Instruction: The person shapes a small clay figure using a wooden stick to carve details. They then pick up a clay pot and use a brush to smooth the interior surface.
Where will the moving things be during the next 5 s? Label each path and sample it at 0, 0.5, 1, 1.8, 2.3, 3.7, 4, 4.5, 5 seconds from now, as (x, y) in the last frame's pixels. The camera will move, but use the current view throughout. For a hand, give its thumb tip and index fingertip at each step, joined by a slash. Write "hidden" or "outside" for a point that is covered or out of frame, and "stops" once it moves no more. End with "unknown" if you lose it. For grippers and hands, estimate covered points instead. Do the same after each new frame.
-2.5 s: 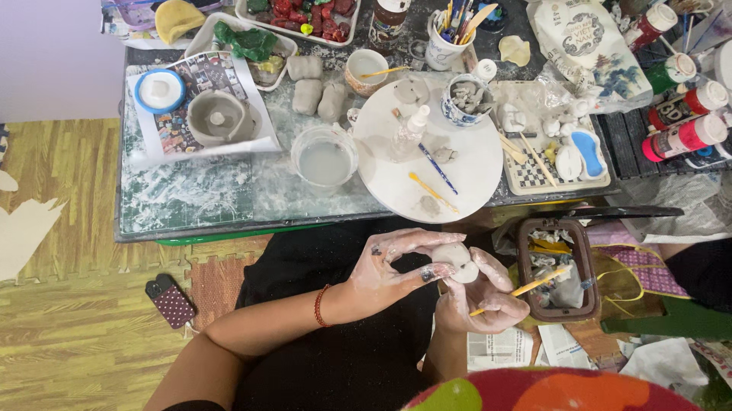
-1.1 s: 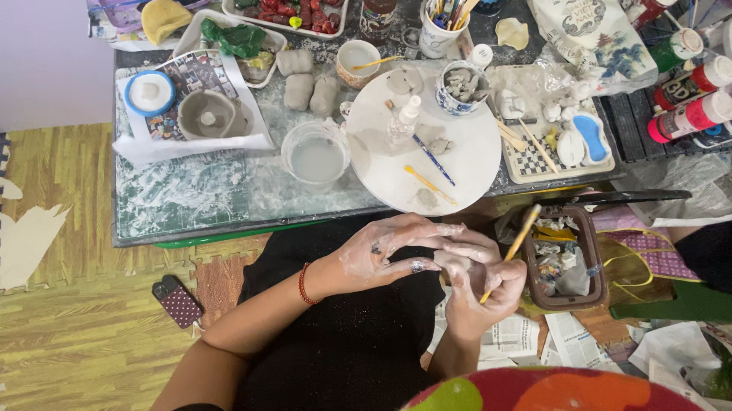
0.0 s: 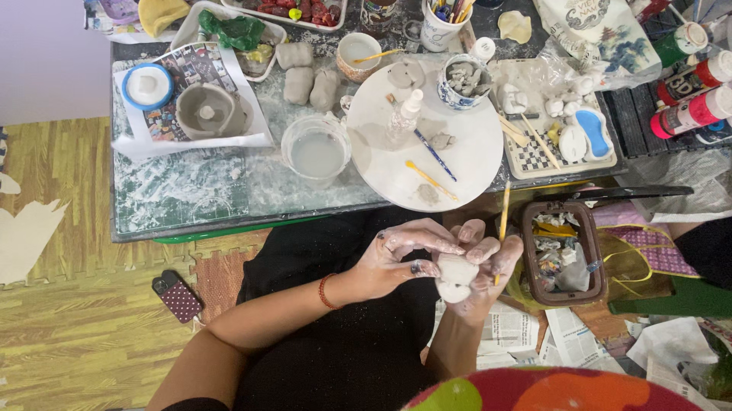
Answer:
small grey clay figure: (455, 277) (450, 268) (451, 267) (448, 257) (449, 264) (433, 272) stops
wooden sculpting stick: (502, 233) (511, 233) (508, 235) (511, 235) (514, 225) (473, 238) (477, 243) (466, 241) (467, 243)
left hand: (438, 275)/(456, 251) (435, 252)/(452, 243) (433, 251)/(456, 245) (428, 243)/(455, 239) (436, 257)/(450, 239) (420, 293)/(455, 258) (407, 299)/(441, 267) (407, 302)/(439, 266) (409, 305)/(444, 262)
right hand: (481, 284)/(491, 267) (486, 278)/(492, 265) (486, 262)/(493, 260) (472, 273)/(494, 264) (493, 264)/(497, 250) (448, 272)/(469, 268) (434, 284)/(464, 272) (432, 279)/(460, 272) (426, 286)/(460, 277)

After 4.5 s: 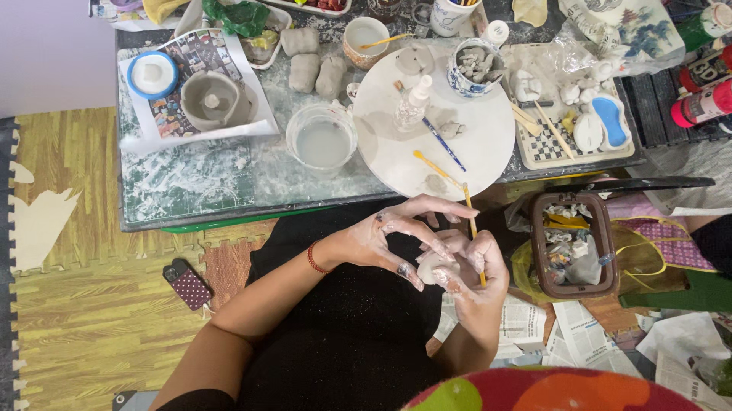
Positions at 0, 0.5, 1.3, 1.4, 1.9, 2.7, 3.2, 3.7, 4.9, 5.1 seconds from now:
small grey clay figure: (436, 268) (434, 267) (438, 245) (438, 241) (418, 232) (413, 233) (410, 234) (430, 232) (434, 230) (437, 230)
wooden sculpting stick: (474, 233) (475, 235) (505, 236) (507, 235) (558, 236) (427, 210) (492, 231) (497, 240) (503, 230) (510, 236)
left hand: (412, 294)/(446, 258) (415, 297)/(451, 255) (430, 280)/(463, 231) (412, 274)/(464, 203) (401, 182)/(461, 176) (386, 200)/(444, 183) (388, 178)/(447, 170) (401, 196)/(456, 180) (420, 219)/(444, 211) (424, 221)/(449, 214)
right hand: (438, 271)/(467, 264) (432, 278)/(467, 269) (445, 265)/(483, 265) (448, 261)/(484, 263) (502, 245)/(502, 237) (378, 226)/(404, 207) (399, 263)/(457, 244) (409, 242)/(461, 253) (421, 254)/(473, 231) (424, 252)/(481, 245)

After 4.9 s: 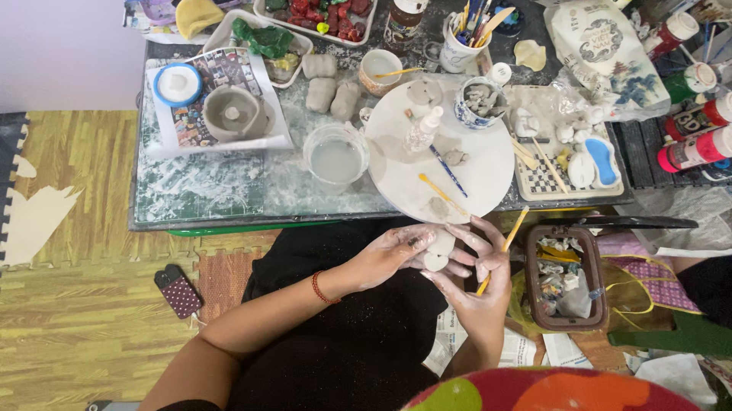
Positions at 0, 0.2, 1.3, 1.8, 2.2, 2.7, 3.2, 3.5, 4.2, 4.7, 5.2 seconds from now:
small grey clay figure: (437, 249) (440, 248) (451, 249) (455, 261) (446, 263) (444, 253) (443, 244) (444, 233) (451, 234) (464, 231) (435, 252)
wooden sculpting stick: (503, 250) (510, 256) (503, 242) (510, 243) (503, 245) (500, 242) (505, 235) (508, 230) (514, 227) (515, 215) (512, 215)
left hand: (424, 237)/(446, 232) (428, 239)/(451, 235) (427, 252)/(435, 247) (436, 287)/(445, 251) (426, 282)/(433, 244) (427, 281)/(436, 231) (427, 263)/(436, 222) (434, 258)/(443, 209) (438, 258)/(449, 206) (438, 260)/(453, 209) (418, 259)/(431, 239)
right hand: (425, 270)/(475, 250) (428, 268)/(483, 264) (452, 262)/(493, 257) (450, 278)/(495, 262) (446, 281)/(490, 266) (441, 269)/(484, 260) (447, 258)/(488, 254) (449, 248)/(490, 245) (452, 248)/(497, 245) (477, 244)/(499, 237) (534, 256)/(499, 246)

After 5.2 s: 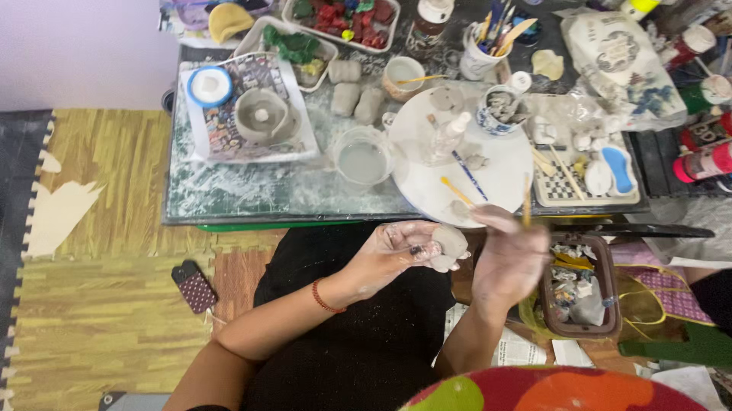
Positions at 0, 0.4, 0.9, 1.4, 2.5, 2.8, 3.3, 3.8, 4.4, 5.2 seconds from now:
small grey clay figure: (446, 247) (451, 253) (447, 262) stops
wooden sculpting stick: (526, 211) (503, 247) (505, 269) (507, 269) (494, 264) (494, 270) (494, 267) (493, 265) (493, 265) (490, 276)
left hand: (429, 253)/(443, 234) (431, 255)/(449, 239) (434, 266)/(452, 248) (430, 275)/(452, 253) (434, 265)/(451, 248) stops
right hand: (548, 252)/(512, 242) (532, 288)/(506, 253) (512, 274)/(513, 270) (508, 272)/(510, 272) (499, 264)/(496, 269) (498, 270)/(500, 270) (498, 267)/(499, 268) (495, 265)/(496, 265) (500, 265)/(500, 265) (489, 276)/(494, 270)

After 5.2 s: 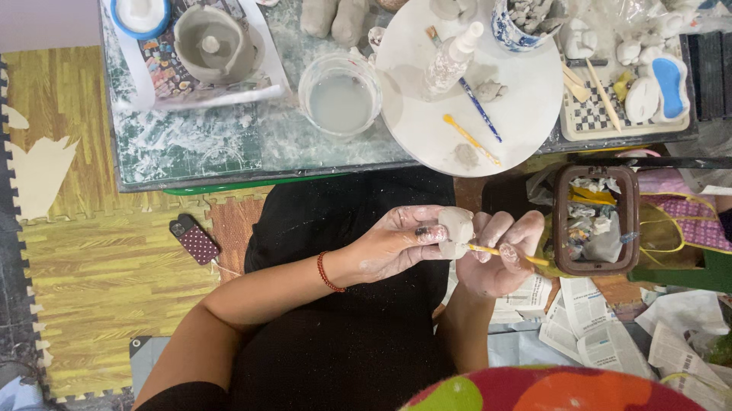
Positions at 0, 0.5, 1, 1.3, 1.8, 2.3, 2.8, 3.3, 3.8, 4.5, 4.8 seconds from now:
small grey clay figure: (455, 232) (423, 162) (425, 165) (428, 171) (449, 166) (434, 140) (429, 137) (425, 133) (441, 132) outside (284, 8)
wooden sculpting stick: (508, 255) (513, 194) (506, 178) (517, 184) (510, 184) (507, 171) (484, 171) (474, 160) stops
small clear spray bottle: (450, 59) (450, 59) (450, 59) (450, 59) (450, 59) (450, 59) (450, 59) (450, 59) (450, 59) outside outside
left hand: (439, 229)/(463, 216) (415, 178)/(414, 153) (419, 179)/(421, 144) (429, 181)/(434, 154) (445, 181)/(449, 149) (436, 147)/(442, 127) (431, 151)/(434, 126) (422, 147)/(427, 120) (434, 143)/(445, 102) (268, 6)/outside (226, 51)/(211, 1)
right hand: (506, 248)/(511, 240) (508, 181)/(517, 185) (506, 171)/(510, 181) (513, 187)/(500, 188) (496, 183)/(490, 182) (503, 167)/(515, 168) (486, 175)/(503, 167) (479, 166)/(486, 156) (490, 124)/(515, 94) outside outside

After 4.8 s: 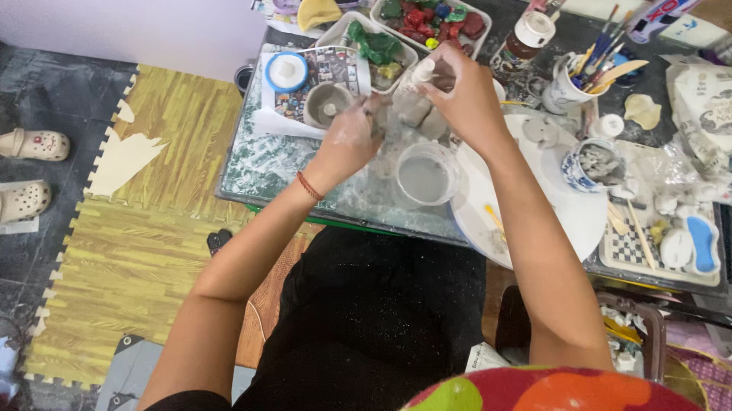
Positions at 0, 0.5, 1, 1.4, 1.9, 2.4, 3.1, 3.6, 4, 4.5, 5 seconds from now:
small grey clay figure: (409, 110) (393, 134) (381, 153) stops
small clear spray bottle: (414, 92) (399, 111) (397, 105) (397, 105) (407, 113) (415, 120) stops
grey clay pot: (328, 106) (328, 106) (352, 101) (349, 99) (412, 140) (488, 212) (497, 259) (436, 198) (481, 244) (499, 251) (502, 247)
left hand: (380, 134)/(388, 102) (376, 157)/(382, 130) (353, 119)/(330, 76) (349, 125)/(321, 50) (401, 198)/(341, 92) (479, 283)/(481, 155) (505, 340)/(500, 214) (407, 214)/(447, 177) (464, 241)/(503, 213) (474, 228)/(511, 229) (474, 220)/(523, 222)
right hand: (419, 87)/(428, 65) (402, 110)/(409, 91) (405, 77)/(390, 57) (402, 88)/(403, 59) (424, 168)/(435, 100) (563, 223)/(527, 175) (603, 272)/(551, 234) (597, 270)/(612, 271) (574, 279)/(594, 271) (577, 248)/(578, 230) (580, 222)/(560, 218)

